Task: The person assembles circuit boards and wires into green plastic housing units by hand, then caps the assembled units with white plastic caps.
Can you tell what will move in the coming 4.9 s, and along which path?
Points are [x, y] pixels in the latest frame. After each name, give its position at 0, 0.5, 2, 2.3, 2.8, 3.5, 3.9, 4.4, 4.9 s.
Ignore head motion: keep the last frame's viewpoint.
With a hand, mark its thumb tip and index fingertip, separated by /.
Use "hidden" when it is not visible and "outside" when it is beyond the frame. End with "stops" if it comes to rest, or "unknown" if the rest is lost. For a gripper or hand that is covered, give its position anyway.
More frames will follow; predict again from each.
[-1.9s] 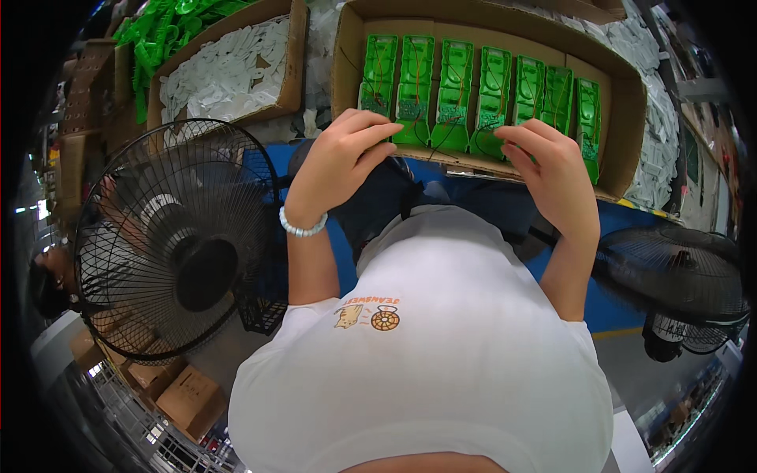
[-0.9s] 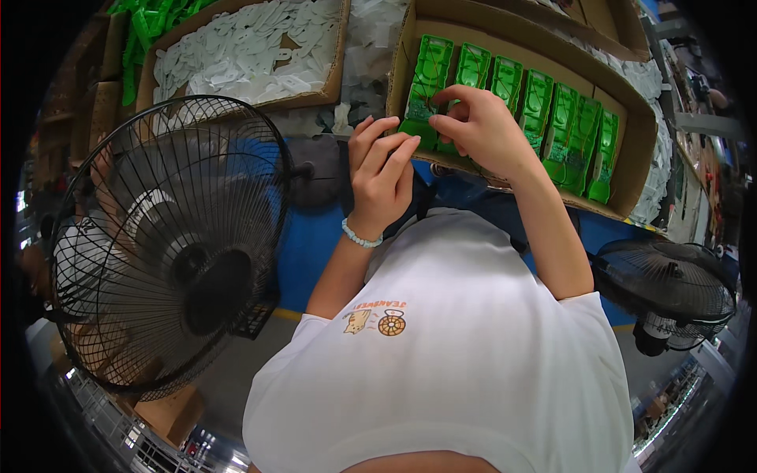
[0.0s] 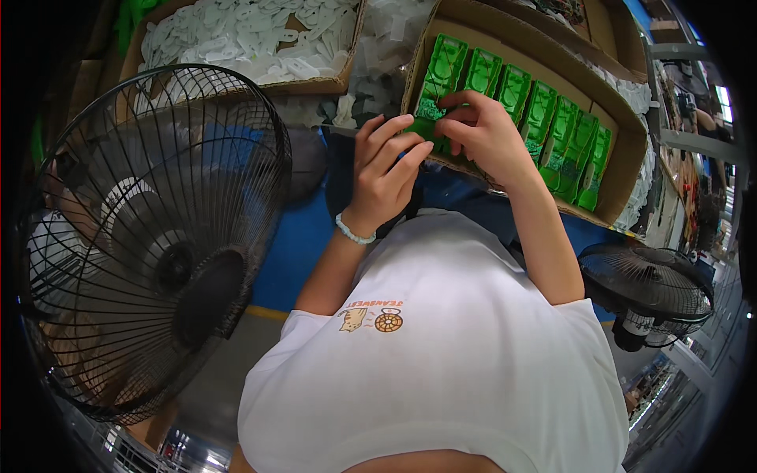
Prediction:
right hand: [445, 128]/[443, 110] [440, 130]/[438, 120] [500, 156]/[492, 147] [494, 166]/[488, 160] [587, 175]/[589, 164] [581, 174]/[580, 171] [573, 177]/[576, 175] [584, 177]/[585, 173] [585, 184]/[595, 176]

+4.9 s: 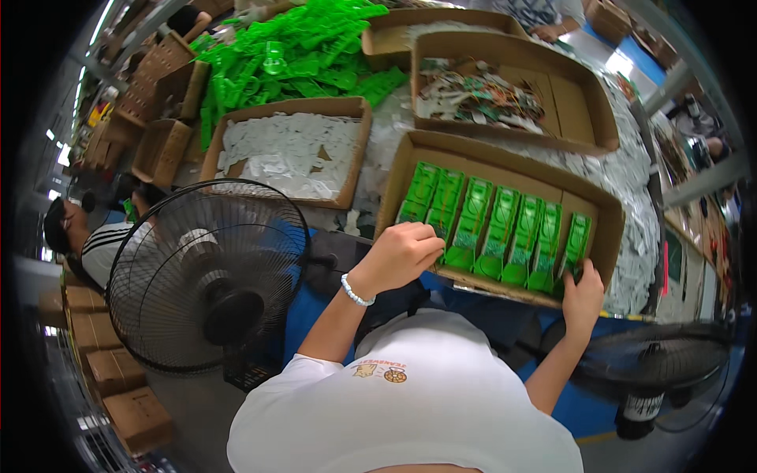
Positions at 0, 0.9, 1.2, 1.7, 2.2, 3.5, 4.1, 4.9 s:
green plastic housing: hidden hidden [350, 35] [356, 60] [343, 156] [489, 114] [467, 111] [503, 146]
circuit board with wires and white module: hidden hidden hidden hidden [547, 57] [571, 181] [542, 184] [532, 199]
left hand: [438, 251]/[438, 245] [334, 53]/[333, 47] [354, 50]/[336, 38] [373, 58]/[371, 58] [372, 169]/[365, 162] [547, 192]/[530, 141] [531, 187]/[506, 133] [490, 139]/[506, 126]
right hand: [570, 272]/[582, 263] [567, 268]/[572, 260] [576, 228]/[582, 218] [542, 77]/[538, 68] [547, 66]/[549, 51] [594, 189]/[594, 165] [560, 189]/[557, 174] [556, 201]/[552, 188]

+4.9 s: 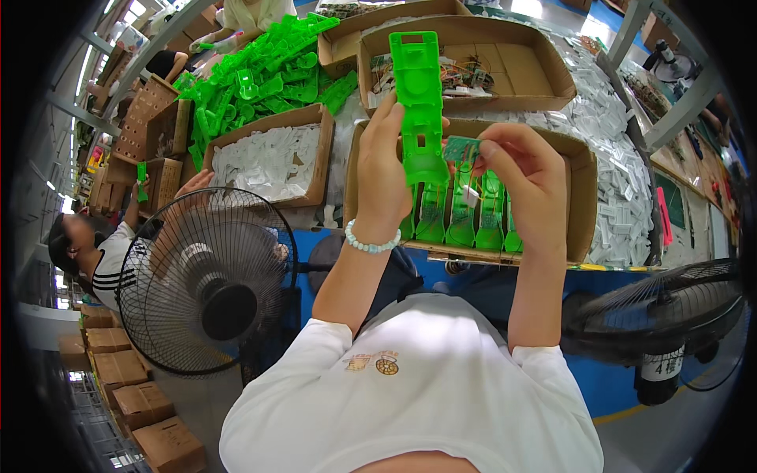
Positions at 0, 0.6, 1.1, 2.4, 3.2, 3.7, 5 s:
green plastic housing: [420, 109] [442, 114] [437, 115] [454, 123] [450, 121] [450, 128] [457, 126]
circuit board with wires and white module: [461, 150] [441, 159] [438, 161] [448, 173] [439, 173] [437, 182] [444, 177]
left hand: [402, 105]/[423, 91] [420, 137]/[420, 99] [416, 148]/[409, 99] [422, 159]/[428, 112] [453, 163]/[429, 96] [451, 172]/[428, 102] [425, 168]/[426, 112]
right hand: [486, 146]/[480, 135] [466, 151]/[463, 140] [459, 152]/[460, 143] [471, 168]/[469, 130] [471, 170]/[467, 132] [471, 178]/[467, 140] [450, 163]/[453, 122]

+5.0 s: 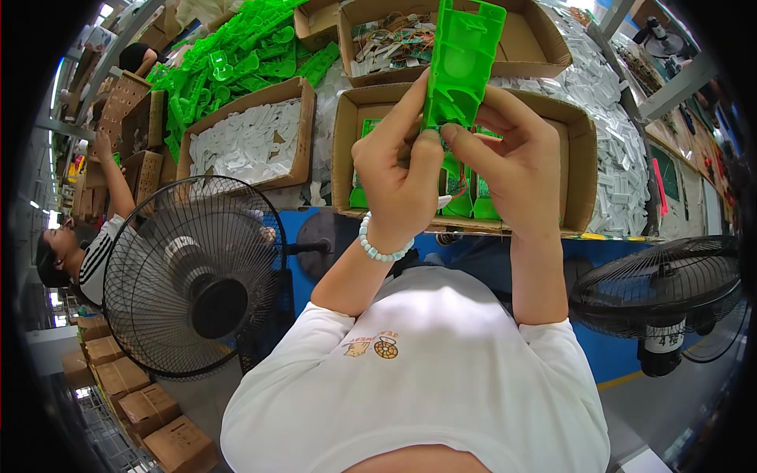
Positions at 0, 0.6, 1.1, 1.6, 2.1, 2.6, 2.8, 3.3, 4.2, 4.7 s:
green plastic housing: [457, 89] [411, 44] [377, 14] [388, 36] [468, 106] [454, 136] [474, 163] [470, 153] [404, 93] [439, 120]
circuit board with wires and white module: [445, 144] [414, 78] [391, 55] [406, 85] [454, 177] [444, 198] [455, 225] [455, 209] [415, 148] [429, 169]
left hand: [423, 135]/[422, 74] [376, 53]/[404, 9] [353, 20]/outside [372, 45]/[403, 22] [446, 125]/[462, 90] [424, 141]/[469, 126] [437, 160]/[491, 156] [442, 161]/[482, 145] [404, 122]/[416, 92] [433, 154]/[428, 109]
right hand: [451, 128]/[452, 84] [474, 143]/[468, 88] [449, 190]/[447, 136] [518, 95]/[523, 72] [525, 70]/[553, 51] [512, 85]/[507, 43] [505, 88]/[503, 51] [536, 101]/[536, 62] [497, 116]/[494, 90] [508, 116]/[507, 87]

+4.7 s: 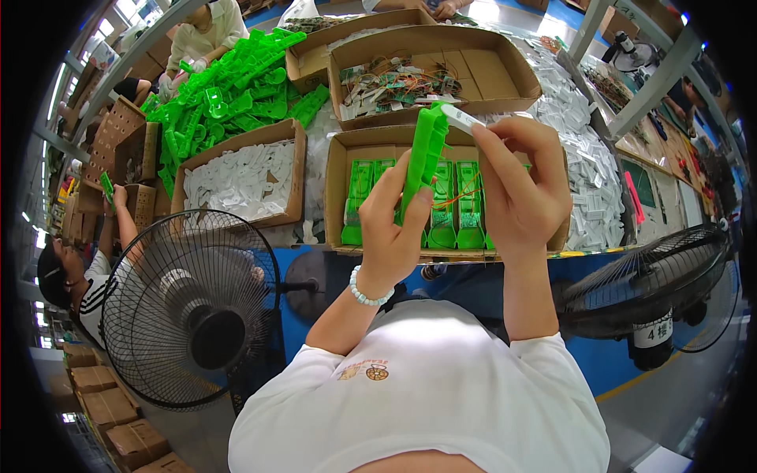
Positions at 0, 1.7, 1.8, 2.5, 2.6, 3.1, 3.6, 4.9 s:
green plastic housing: [423, 160] [441, 211] [440, 211] [443, 195] [444, 199] [398, 164] [385, 175] [252, 251]
circuit board with wires and white module: [416, 203] [434, 257] [433, 256] [433, 245] [435, 248] [404, 195] [391, 206] [270, 270]
left hand: [419, 190]/[413, 150] [407, 204]/[459, 223] [405, 205]/[458, 222] [420, 221]/[415, 197] [424, 228]/[416, 200] [362, 153]/[414, 156] [356, 166]/[398, 166] [234, 258]/[250, 225]
right hand: [483, 153]/[481, 129] [454, 161]/[453, 152] [451, 164]/[449, 154] [437, 203]/[435, 167] [436, 201]/[434, 162] [435, 202]/[441, 178] [412, 216]/[413, 181] [278, 155]/[270, 148]

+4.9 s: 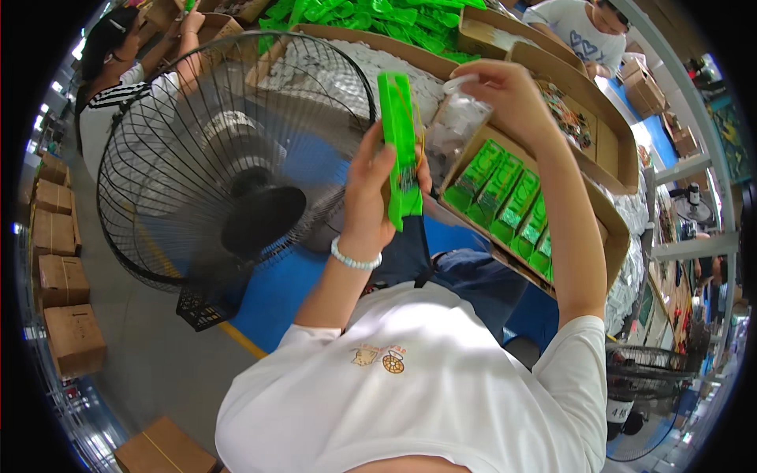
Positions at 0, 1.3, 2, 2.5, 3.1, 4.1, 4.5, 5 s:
green plastic housing: [401, 148] [507, 237] [512, 211] [540, 180] [551, 156] [591, 159] [583, 172] [586, 185]
circuit board with wires and white module: [407, 180] hidden hidden hidden hidden [593, 213] [574, 197] [577, 206]
white oval plastic cap: [459, 83] [512, 279] [519, 246] [544, 211] [550, 181] [580, 207] [566, 181] [563, 188]
left hand: [387, 140]/[406, 122] [506, 247]/[503, 190] [504, 213]/[503, 173] [532, 173]/[536, 145] [553, 151]/[553, 133] [585, 192]/[604, 164] [566, 149]/[596, 169] [561, 160]/[584, 167]
right hand: [467, 87]/[458, 75] [515, 285]/[526, 259] [530, 241]/[527, 233] [553, 207]/[550, 205] [561, 187]/[557, 180] [569, 222]/[602, 207] [583, 227]/[613, 215] [573, 221]/[602, 208]

